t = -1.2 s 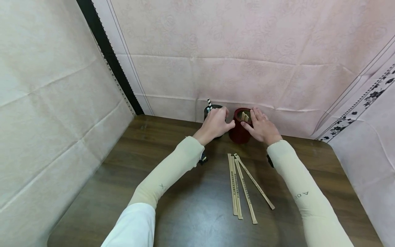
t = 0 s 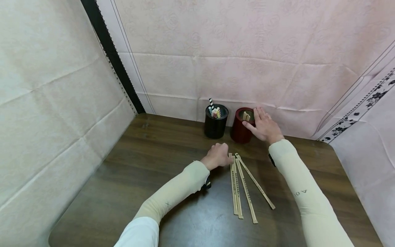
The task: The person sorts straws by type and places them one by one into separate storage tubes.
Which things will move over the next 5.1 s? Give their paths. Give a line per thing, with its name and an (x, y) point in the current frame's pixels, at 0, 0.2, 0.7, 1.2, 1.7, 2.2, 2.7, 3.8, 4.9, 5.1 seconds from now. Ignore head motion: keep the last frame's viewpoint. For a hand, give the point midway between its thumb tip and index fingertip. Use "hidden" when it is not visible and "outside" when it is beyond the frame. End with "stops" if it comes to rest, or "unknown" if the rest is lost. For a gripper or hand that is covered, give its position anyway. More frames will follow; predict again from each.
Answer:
straw in brown paper wrapper: (233, 183) (233, 183) (231, 181) (224, 178) (220, 165) (221, 137) (226, 98) (240, 112) hidden hidden
left hand: (227, 159) (227, 161) (228, 163) (226, 161) (222, 148) (223, 123) (224, 85) (240, 96) (229, 133) (229, 142)

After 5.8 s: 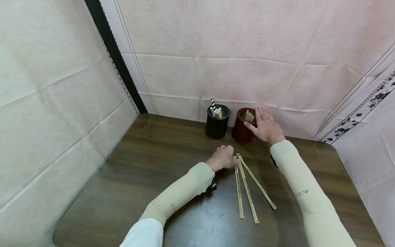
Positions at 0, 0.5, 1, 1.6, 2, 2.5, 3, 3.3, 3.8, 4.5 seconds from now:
straw in brown paper wrapper: (238, 187) (239, 187) (232, 183) (225, 171) (225, 153) (226, 129) (230, 103) (233, 90) (244, 97) hidden
left hand: (232, 161) (233, 165) (233, 166) (228, 153) (226, 139) (229, 114) (229, 90) (230, 81) (239, 85) (233, 103)

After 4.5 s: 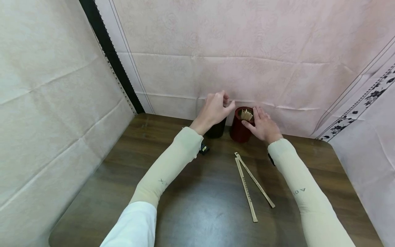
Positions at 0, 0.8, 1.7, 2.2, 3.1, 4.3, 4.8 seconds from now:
straw in brown paper wrapper: (246, 189) (246, 189) (246, 189) (245, 188) (220, 170) (227, 114) (230, 93)
left hand: (231, 102) (229, 138) (235, 166) (237, 168) (222, 152) (228, 97) (229, 82)

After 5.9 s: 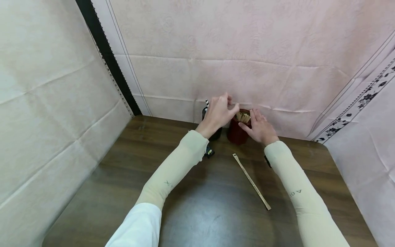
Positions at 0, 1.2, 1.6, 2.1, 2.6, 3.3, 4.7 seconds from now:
straw in brown paper wrapper: (251, 181) (251, 181) (251, 181) (252, 182) (243, 184) (233, 176) (225, 96)
left hand: (234, 103) (235, 151) (236, 161) (237, 164) (237, 164) (231, 156) (222, 77)

